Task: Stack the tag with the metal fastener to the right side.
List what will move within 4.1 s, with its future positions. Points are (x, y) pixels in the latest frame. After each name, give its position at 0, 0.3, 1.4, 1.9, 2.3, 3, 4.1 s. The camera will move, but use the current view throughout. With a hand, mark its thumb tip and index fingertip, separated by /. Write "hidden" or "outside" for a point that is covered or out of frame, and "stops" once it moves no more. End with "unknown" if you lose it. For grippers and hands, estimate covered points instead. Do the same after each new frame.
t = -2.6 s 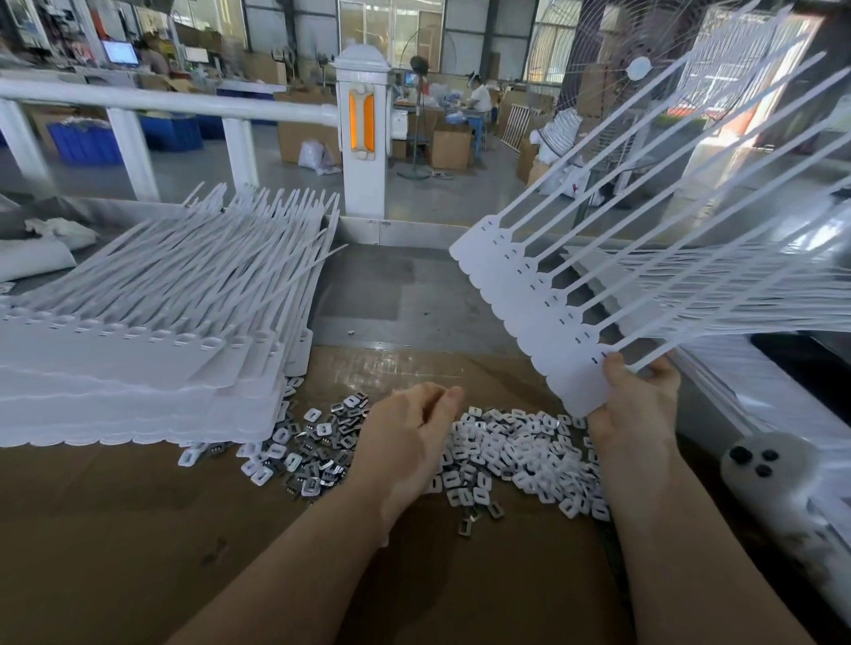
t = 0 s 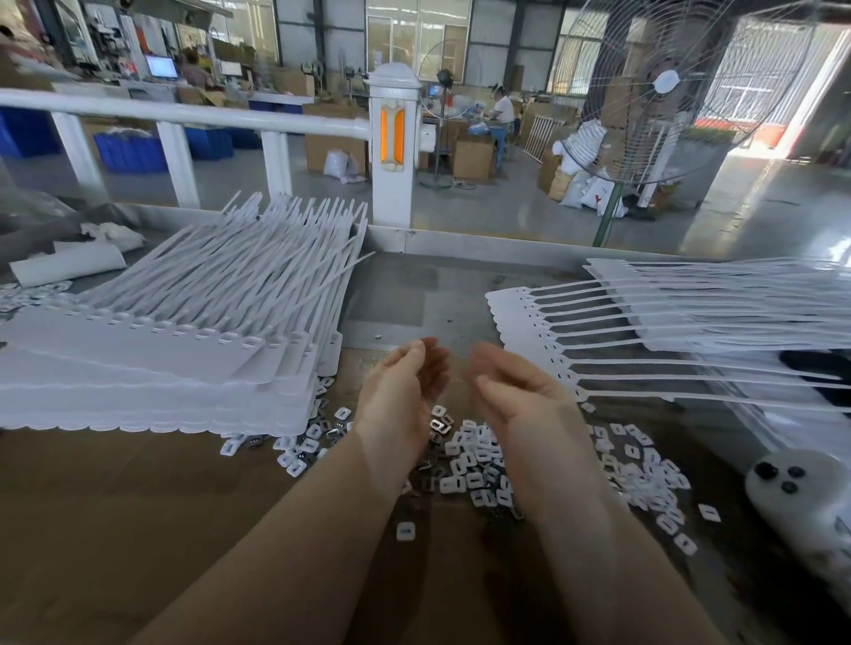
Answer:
white plastic seal tag strip: (153, 326) (153, 326) (151, 326) (167, 337) (165, 338) (174, 346) (166, 340)
left hand: (425, 347)/(441, 343) (398, 340)/(409, 338) (259, 334)/(243, 317) (294, 325)/(272, 301) (283, 287)/(262, 272) (340, 356)/(305, 325) (277, 322)/(310, 292)
right hand: (475, 381)/(470, 345) (400, 408)/(387, 397) (431, 397)/(413, 391) (426, 394)/(411, 388) (428, 396)/(413, 390) (433, 396)/(416, 392) (433, 401)/(418, 398)

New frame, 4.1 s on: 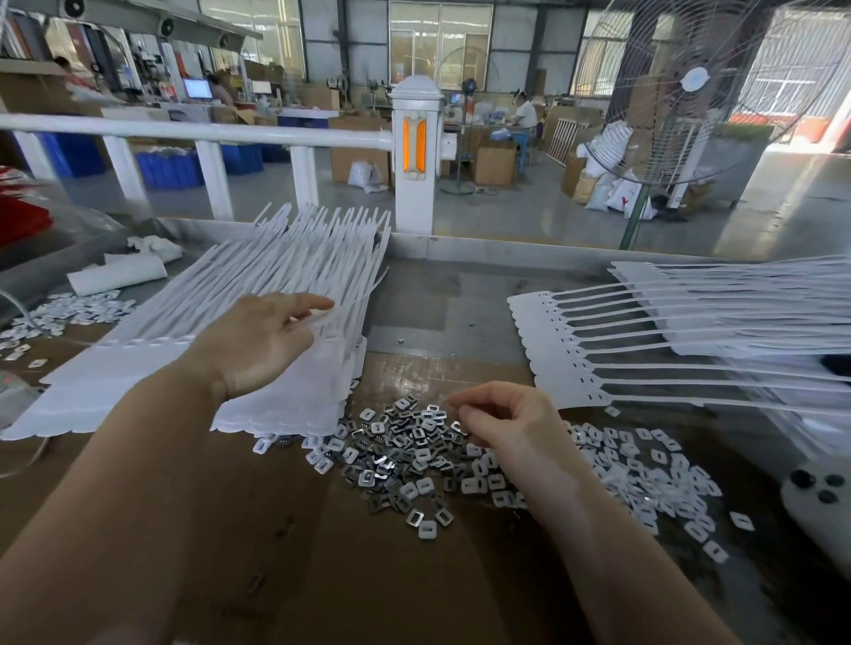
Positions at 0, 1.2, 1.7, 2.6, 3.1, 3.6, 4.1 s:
white plastic seal tag strip: (206, 343) (225, 349) (226, 351) (227, 349) (211, 317) (192, 298) (264, 325)
left hand: (306, 327)/(336, 298) (294, 378)/(302, 331) (240, 395)/(194, 377) (243, 400)/(242, 348) (243, 319)/(245, 324) (245, 296)/(242, 291) (323, 337)/(279, 339)

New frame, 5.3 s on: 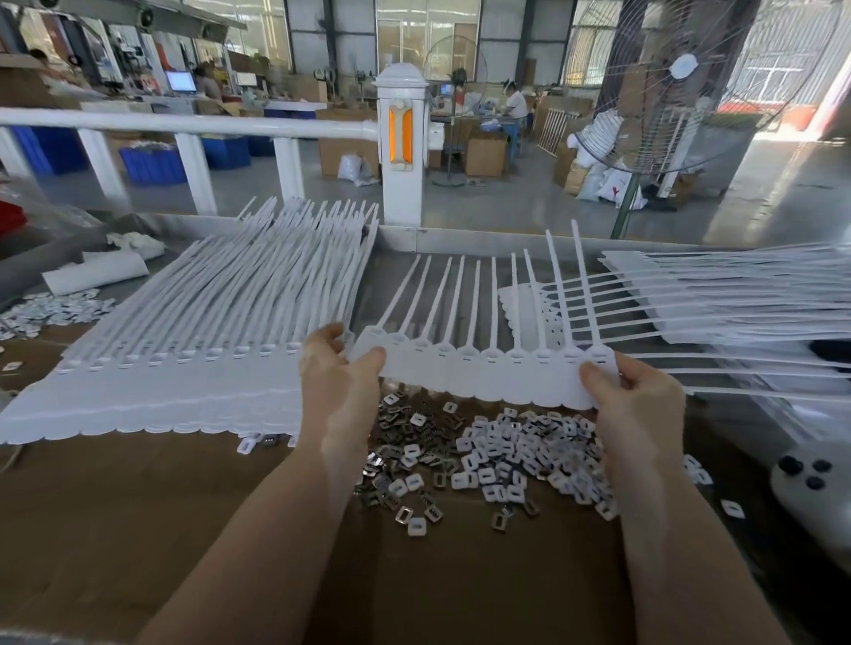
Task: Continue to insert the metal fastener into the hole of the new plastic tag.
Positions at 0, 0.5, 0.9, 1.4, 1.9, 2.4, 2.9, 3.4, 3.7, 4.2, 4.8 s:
white plastic seal tag strip: (481, 354) (489, 374) (485, 376) (484, 375) (484, 375) (486, 379) stops
small metal fastener: hidden hidden hidden hidden (435, 423) (413, 375) (404, 374) (386, 370) stops
left hand: (378, 344)/(349, 320) (394, 381)/(394, 373) (422, 372)/(432, 367) (451, 431)/(452, 428) (444, 416)/(443, 424) (407, 371)/(411, 370) (397, 363)/(402, 361) (376, 361)/(385, 360) stops
right hand: (585, 361)/(581, 348) (594, 371)/(621, 357) (533, 376)/(535, 358) (486, 398)/(483, 390) (478, 403)/(470, 392) (457, 401)/(452, 395) (465, 401)/(458, 398) (473, 402)/(463, 402) stops

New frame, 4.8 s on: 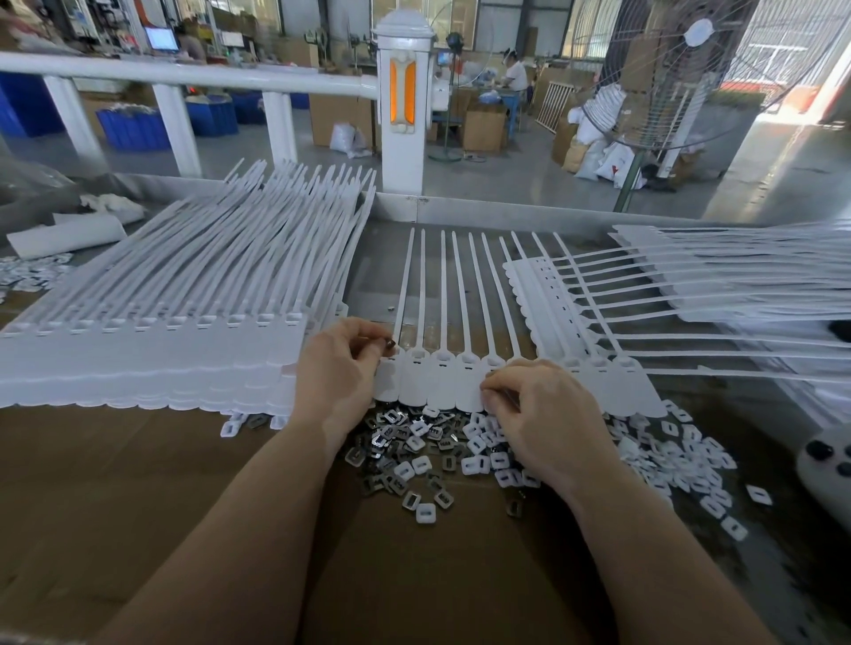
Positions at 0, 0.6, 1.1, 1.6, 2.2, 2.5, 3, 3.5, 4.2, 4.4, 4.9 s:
small metal fastener: hidden hidden hidden hidden hidden hidden hidden hidden hidden (433, 430) (447, 416)
left hand: (379, 335)/(393, 332) (387, 333)/(401, 332) (399, 346)/(398, 326) (397, 346)/(398, 332) (382, 332)/(394, 324) (376, 335)/(389, 330) (377, 338)/(393, 338) (376, 342)/(392, 342) (382, 345)/(404, 346) (393, 346)/(415, 346) (409, 355)/(429, 357)
right hand: (483, 382)/(472, 380) (483, 384)/(474, 380) (483, 385)/(474, 382) (484, 386)/(474, 385) (471, 384)/(461, 357) (468, 385)/(460, 370) (468, 389)/(459, 369) (468, 386)/(459, 367) (465, 392)/(449, 379) (432, 428)/(421, 415) (444, 403)/(440, 409)

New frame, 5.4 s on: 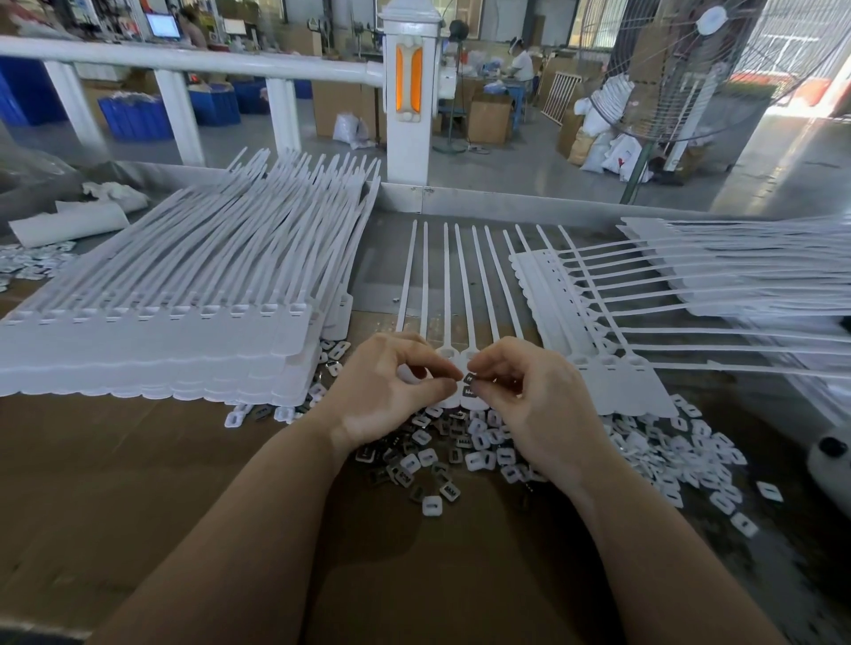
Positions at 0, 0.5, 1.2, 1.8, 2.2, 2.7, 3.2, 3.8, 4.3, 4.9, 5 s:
small metal fastener: (468, 379) (462, 379) (461, 374) (440, 347) (414, 341) (419, 348) stops
left hand: (461, 380)/(471, 378) (459, 373)/(460, 377) (457, 376)/(463, 365) (438, 349)/(448, 341) (408, 335)/(417, 330) (413, 336)/(419, 341) (420, 335)/(423, 341) (416, 338)/(425, 341) (414, 336)/(430, 331) (414, 334)/(417, 336) (414, 331)/(417, 335)
right hand: (466, 380)/(461, 368) (465, 372)/(454, 362) (466, 377)/(464, 375) (479, 371)/(475, 368) (491, 372)/(485, 370) (486, 374)/(479, 372) stops

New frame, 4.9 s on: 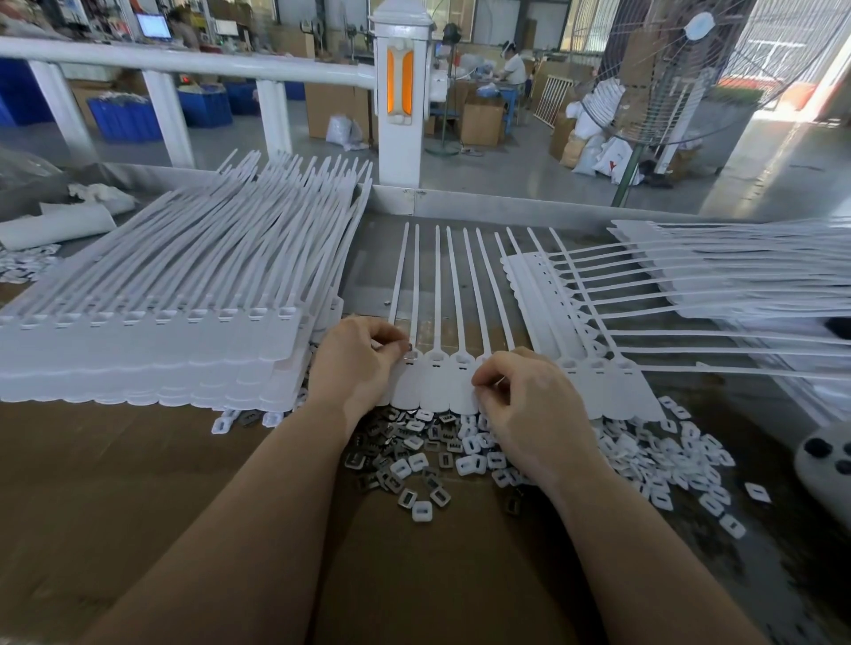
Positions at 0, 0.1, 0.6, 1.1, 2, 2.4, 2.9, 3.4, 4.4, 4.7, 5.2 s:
left hand: (406, 338)/(409, 340) (405, 335)/(408, 338) (408, 337)/(413, 342) (400, 334)/(412, 340) (392, 344)/(417, 355) (389, 341)/(414, 348) (385, 338)/(410, 348) (387, 339)/(418, 351) (388, 341)/(412, 346) (391, 343)/(415, 348) (403, 341)/(418, 341)
right hand: (475, 376)/(469, 375) (475, 376)/(469, 375) (475, 376)/(469, 374) (474, 376)/(467, 375) (469, 381)/(460, 379) (470, 382)/(460, 381) (471, 381)/(462, 381) (472, 381)/(460, 380) (439, 418)/(442, 408) (441, 411)/(443, 413) (434, 428)/(438, 423)

